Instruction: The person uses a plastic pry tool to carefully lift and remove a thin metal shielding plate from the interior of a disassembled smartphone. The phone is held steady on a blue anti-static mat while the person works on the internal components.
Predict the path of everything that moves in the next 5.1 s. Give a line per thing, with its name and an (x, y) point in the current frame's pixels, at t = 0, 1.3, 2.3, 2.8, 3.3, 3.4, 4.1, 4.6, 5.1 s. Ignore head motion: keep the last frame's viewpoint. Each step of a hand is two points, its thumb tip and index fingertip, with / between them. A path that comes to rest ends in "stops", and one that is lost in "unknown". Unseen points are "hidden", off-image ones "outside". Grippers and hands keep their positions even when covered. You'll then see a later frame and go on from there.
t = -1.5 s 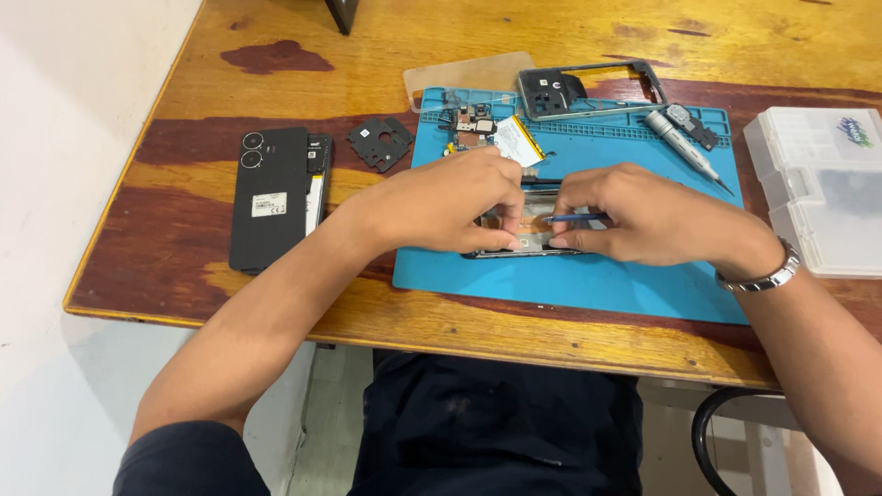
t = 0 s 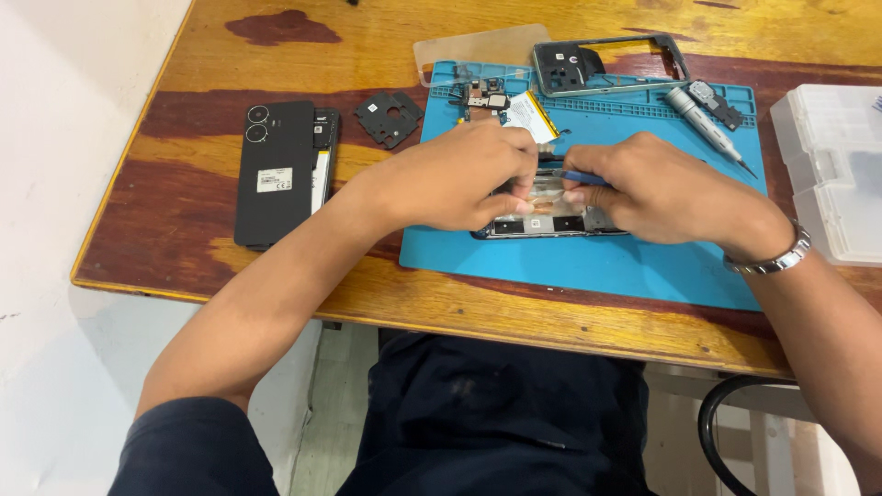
disassembled phone chassis with orange flex cable: (549, 205) (552, 206) (552, 204) (545, 219) (540, 218) stops
blue-handled pry tool: (590, 179) (591, 181) (639, 200) (582, 229) (582, 230) hidden hidden hidden hidden
left hand: (525, 216)/(508, 199) (526, 195)/(516, 183) (522, 194)/(516, 182) (509, 194)/(507, 186) (511, 210)/(510, 184) (511, 210)/(510, 184) (511, 208)/(509, 189) (513, 208)/(510, 189) (513, 209)/(516, 185)
right hand: (577, 196)/(573, 182) (568, 200)/(570, 189) (599, 227)/(600, 220) (554, 249)/(529, 228) (548, 256)/(523, 242) (547, 257)/(520, 243) (538, 254)/(509, 247) (536, 256)/(501, 242) (543, 262)/(497, 248)

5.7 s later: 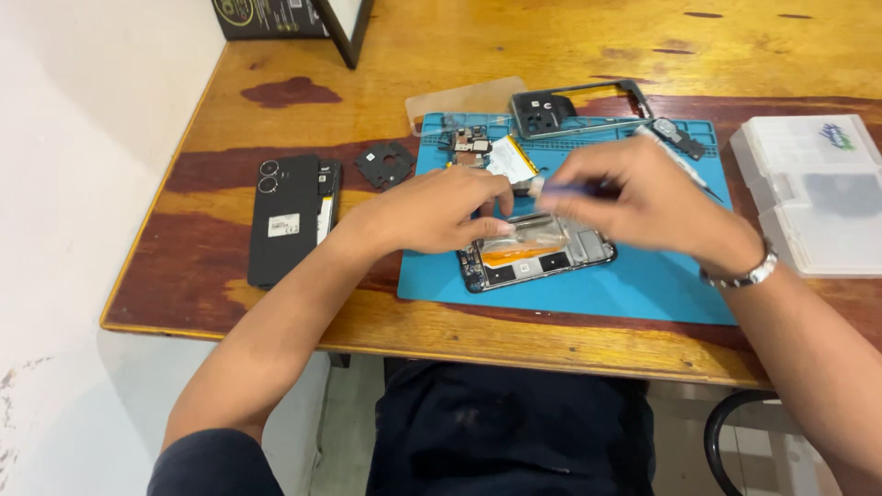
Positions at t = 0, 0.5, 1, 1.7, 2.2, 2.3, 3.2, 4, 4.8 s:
disassembled phone chassis with orange flex cable: (537, 249) (540, 249) (538, 231) (527, 181) (532, 182) stops
blue-handled pry tool: (593, 190) (628, 126) (632, 129) (609, 146) (608, 150) (606, 152) (602, 153) (593, 163) (594, 165)
left hand: (505, 234)/(502, 211) (538, 264)/(527, 200) (534, 234)/(527, 215) (548, 214)/(537, 138) (546, 226)/(538, 133) (545, 224)/(538, 133) (539, 222)/(538, 129) stops
right hand: (545, 208)/(542, 204) (600, 114)/(583, 146) (665, 76)/(634, 115) (592, 153)/(604, 154) (603, 149)/(603, 164) (603, 151)/(596, 164) (588, 164)/(584, 175) (582, 166)/(575, 183) (584, 167)/(579, 182)

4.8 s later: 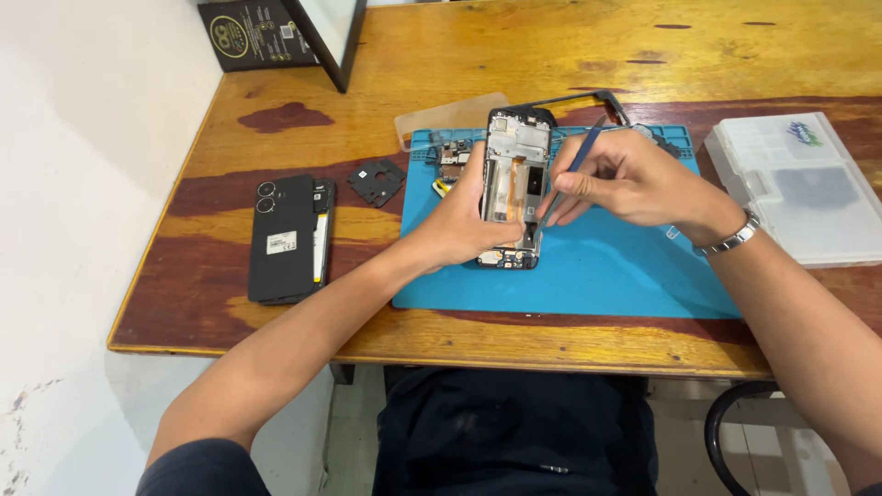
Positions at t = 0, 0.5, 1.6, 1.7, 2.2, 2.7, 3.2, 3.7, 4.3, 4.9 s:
blue-handled pry tool: (571, 174) (568, 174) (591, 151) (596, 152) (592, 157) (588, 161) (586, 162) stops
right hand: (561, 176)/(558, 191) (557, 180)/(555, 195) (590, 152)/(582, 164) (593, 151)/(583, 168) (583, 164)/(575, 164) (588, 163)/(575, 168) (589, 163)/(577, 169) (587, 165)/(576, 179) (580, 171)/(567, 185) (575, 176)/(565, 189)

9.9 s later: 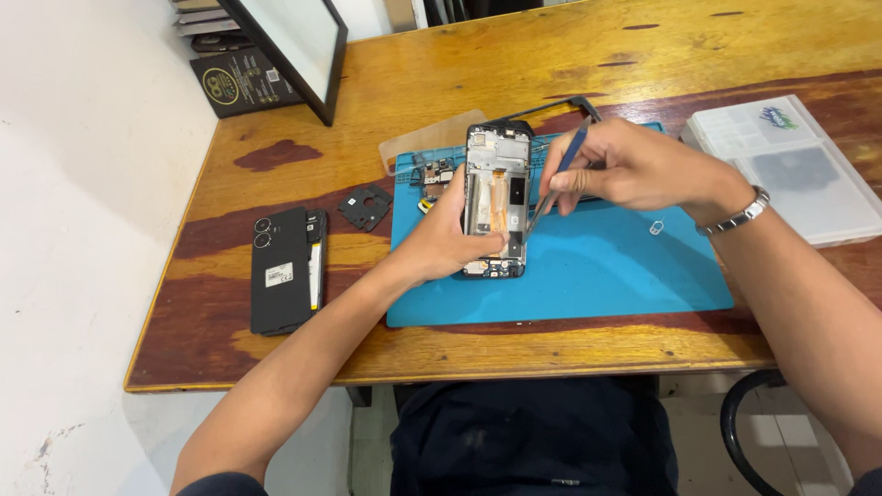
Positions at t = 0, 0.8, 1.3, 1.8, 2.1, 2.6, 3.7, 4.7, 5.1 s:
right hand: (550, 187)/(547, 198) (557, 163)/(551, 177) (550, 172)/(546, 185) (540, 181)/(535, 183) (551, 175)/(540, 185) (543, 178)/(536, 188) (539, 182)/(537, 187) stops

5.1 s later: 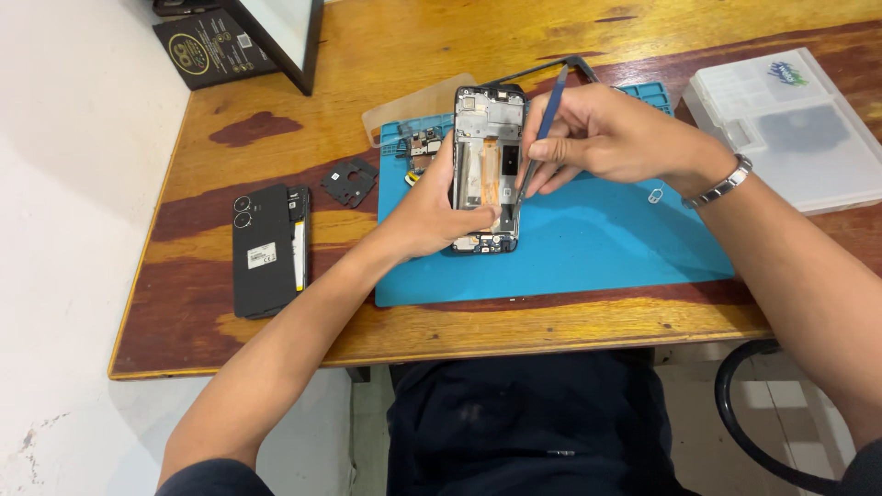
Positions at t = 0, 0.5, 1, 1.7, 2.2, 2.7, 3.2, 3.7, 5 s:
blue-handled pry tool: (540, 139) (540, 145) (541, 144) (536, 145) (541, 139) (539, 143) (535, 142) (545, 120) (608, 125)
left hand: (497, 212)/(488, 121) (500, 211)/(494, 119) (501, 210)/(494, 119) (497, 214)/(491, 120) (497, 212)/(487, 118) (499, 212)/(490, 117) (498, 214)/(492, 120) (499, 218)/(496, 132) (493, 218)/(499, 156)
right hand: (533, 149)/(528, 153) (531, 158)/(528, 161) (534, 155)/(530, 155) (527, 155)/(523, 158) (530, 153)/(529, 154) (532, 154)/(530, 156) (524, 160)/(525, 157) (520, 162)/(554, 147) (580, 152)/(626, 146)

